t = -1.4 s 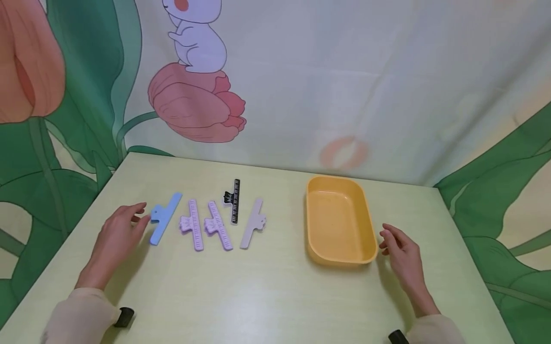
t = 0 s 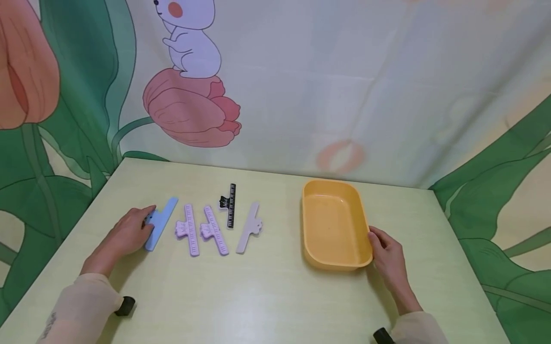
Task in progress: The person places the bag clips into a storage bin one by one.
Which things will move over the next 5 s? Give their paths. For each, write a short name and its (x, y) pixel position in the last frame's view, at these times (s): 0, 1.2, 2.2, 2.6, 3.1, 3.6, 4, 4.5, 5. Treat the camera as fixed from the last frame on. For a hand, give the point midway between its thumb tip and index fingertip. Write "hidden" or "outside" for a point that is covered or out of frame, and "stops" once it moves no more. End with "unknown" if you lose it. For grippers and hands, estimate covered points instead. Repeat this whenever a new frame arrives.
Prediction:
blue bag clip: (160, 224) (160, 224) (171, 216) (180, 210) (193, 207) (211, 208) (230, 212) (252, 212) (276, 214)
left hand: (161, 210) (162, 215) (175, 205) (182, 200) (192, 199) (208, 199) (227, 202) (246, 203) (269, 203)

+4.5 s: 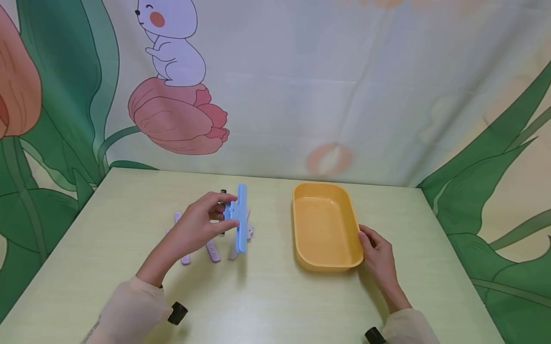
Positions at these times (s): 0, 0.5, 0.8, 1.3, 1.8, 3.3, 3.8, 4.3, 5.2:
blue bag clip: (241, 217) (265, 218) (280, 219) (296, 219) (315, 219) (338, 231) stops
left hand: (235, 208) (258, 208) (271, 208) (287, 207) (304, 207) (328, 215) (330, 216) (328, 216) (325, 214)

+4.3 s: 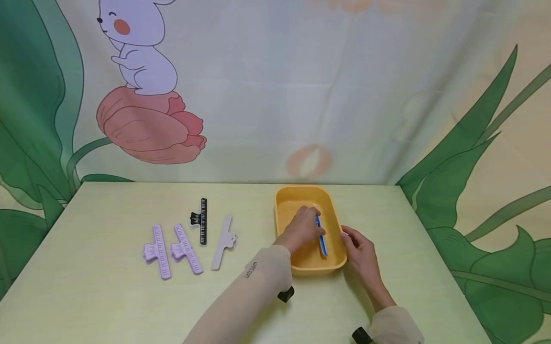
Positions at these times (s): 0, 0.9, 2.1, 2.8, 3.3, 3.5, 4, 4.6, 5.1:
left hand: (311, 218) (308, 216) (313, 200) (313, 194) (304, 192) (299, 193) (280, 194) (253, 193) (231, 194)

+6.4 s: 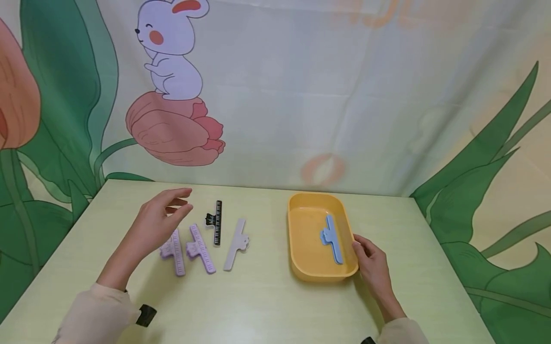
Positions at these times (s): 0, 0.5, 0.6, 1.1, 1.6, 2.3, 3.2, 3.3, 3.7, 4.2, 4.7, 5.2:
left hand: (195, 195) (181, 202) (180, 204) (176, 211) (173, 222) (173, 233) (174, 237) (174, 238) (174, 239) (175, 239) (175, 237) (176, 234)

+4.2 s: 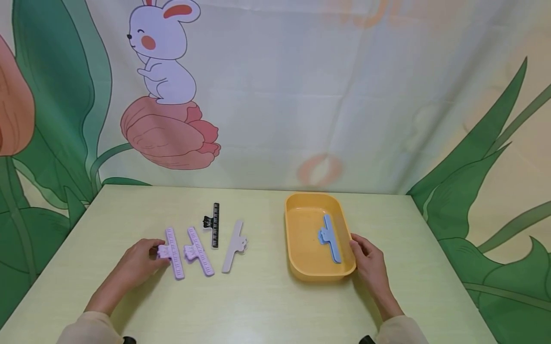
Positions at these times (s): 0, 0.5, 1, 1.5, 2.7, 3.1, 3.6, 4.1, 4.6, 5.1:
purple bag clip: (173, 252) (170, 254) (169, 252) (167, 245) (158, 223) (157, 216) (162, 214) (172, 213) (179, 209) (198, 208)
left hand: (173, 243) (173, 240) (174, 238) (173, 232) (165, 214) (164, 208) (168, 205) (178, 205) (184, 199) (202, 200)

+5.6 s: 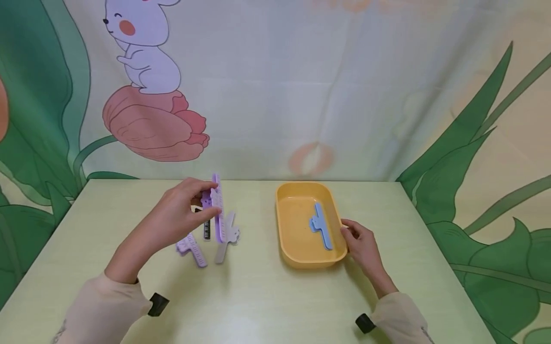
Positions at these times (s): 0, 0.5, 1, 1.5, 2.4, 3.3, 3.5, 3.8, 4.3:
purple bag clip: (216, 206) (245, 209) (268, 212) (286, 214) (303, 219) (309, 223) (308, 224) (309, 227) (308, 230)
left hand: (219, 197) (245, 199) (267, 200) (283, 202) (300, 206) (304, 208) (304, 209) stops

